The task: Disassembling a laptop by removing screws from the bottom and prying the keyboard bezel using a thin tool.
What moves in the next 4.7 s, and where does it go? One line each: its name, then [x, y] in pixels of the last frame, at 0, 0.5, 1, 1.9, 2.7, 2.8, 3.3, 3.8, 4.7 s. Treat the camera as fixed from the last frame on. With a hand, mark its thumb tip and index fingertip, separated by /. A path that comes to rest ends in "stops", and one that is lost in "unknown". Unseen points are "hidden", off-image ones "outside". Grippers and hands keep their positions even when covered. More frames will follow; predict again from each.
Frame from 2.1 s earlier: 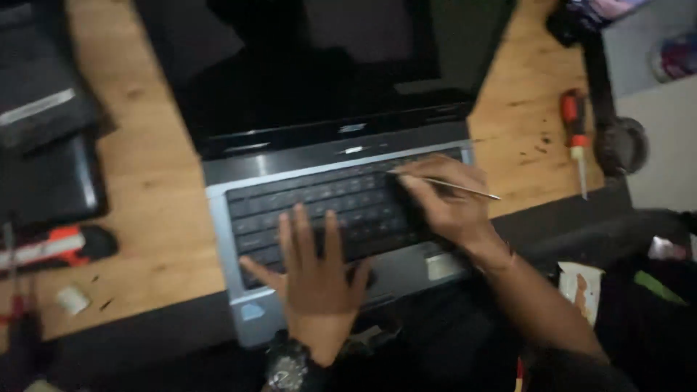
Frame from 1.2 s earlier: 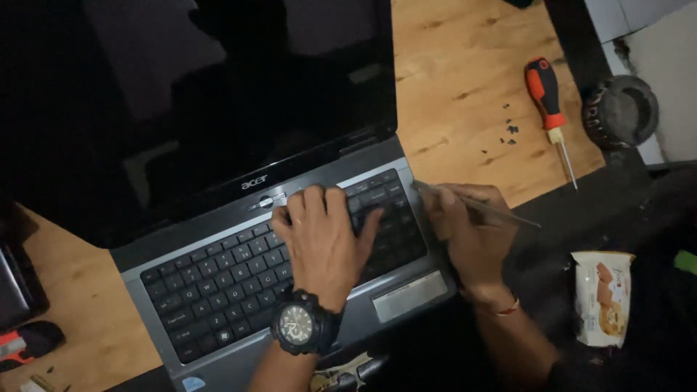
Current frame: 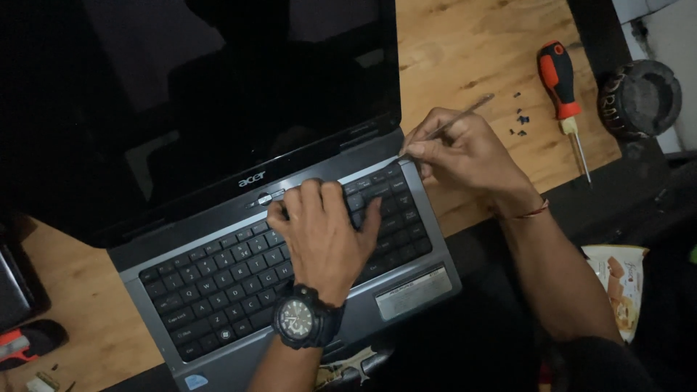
thin metal pry tool: [443, 127] [454, 151] [450, 180] [432, 132] [414, 124] [410, 120] [406, 117] [405, 119] [474, 137]
left hand: [370, 209]/[340, 194] [372, 211]/[342, 199] [372, 212]/[343, 199] [371, 213]/[341, 194] [375, 209]/[343, 185] [376, 210]/[344, 186] [411, 225]/[361, 175] [413, 207]/[372, 186] [402, 205]/[369, 181]
right hand: [404, 150]/[407, 151] [407, 163]/[410, 163] [401, 166]/[394, 173] [393, 152]/[397, 151] [384, 147]/[385, 147] [383, 145]/[384, 146] [379, 140]/[386, 146] [381, 137]/[387, 143] [419, 142]/[421, 147]

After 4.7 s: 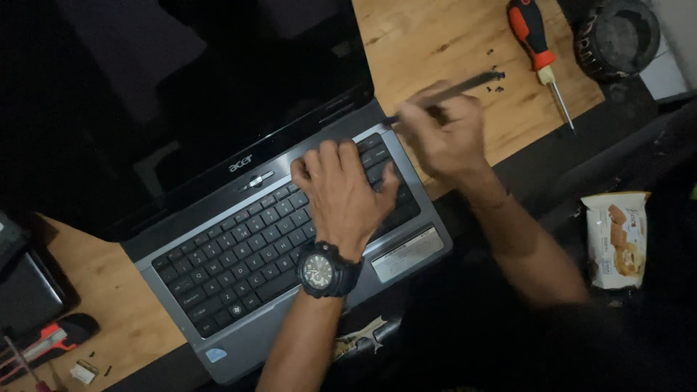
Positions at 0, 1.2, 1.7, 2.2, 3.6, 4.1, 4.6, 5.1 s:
thin metal pry tool: [444, 96] [434, 195] [444, 155] [389, 131] [406, 126] [406, 138] [394, 134] [388, 113]
left hand: [389, 173]/[355, 155] [367, 177]/[358, 152] [362, 183]/[340, 152] [361, 216]/[292, 181] [352, 207]/[295, 188] stops
right hand: [393, 108]/[397, 113] [395, 168]/[404, 175] [411, 145]/[424, 138] [354, 153]/[353, 146] [366, 143]/[368, 137] [371, 156]/[371, 148] [364, 156]/[365, 147] [357, 142]/[363, 138]

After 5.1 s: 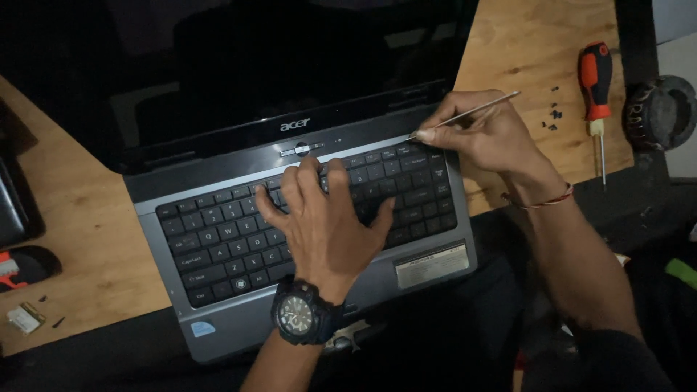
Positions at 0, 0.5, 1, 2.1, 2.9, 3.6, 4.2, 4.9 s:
thin metal pry tool: [462, 115] [450, 103] [457, 106] [452, 139] [449, 155] [446, 159] [444, 118] [433, 100]
right hand: [418, 136]/[425, 134] [411, 123]/[416, 125] [415, 128]/[419, 128] [409, 151]/[411, 143] [407, 162]/[411, 155] [408, 160]/[412, 155] [401, 139]/[407, 140] [395, 122]/[408, 128]

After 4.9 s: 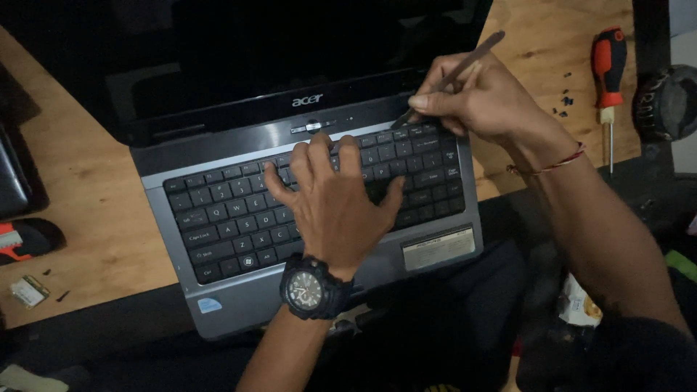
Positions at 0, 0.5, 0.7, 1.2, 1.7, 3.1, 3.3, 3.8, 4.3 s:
thin metal pry tool: [448, 81] [453, 96] [452, 96] [440, 77] [443, 80] [436, 89] [433, 83] [430, 75] [432, 80]
left hand: [400, 180]/[349, 145] [400, 180]/[348, 146] [399, 180]/[347, 145] [398, 180]/[349, 146] [400, 178]/[349, 144] [398, 179]/[351, 136] [420, 181]/[370, 130] [421, 164]/[378, 139] [410, 152]/[375, 140]
right hand: [408, 103]/[421, 109] [412, 118]/[419, 121] [412, 120]/[416, 121] [402, 100]/[416, 107] [404, 103]/[421, 109] [396, 110]/[408, 118] [393, 107]/[406, 113] [391, 104]/[406, 112] [395, 111]/[396, 111]

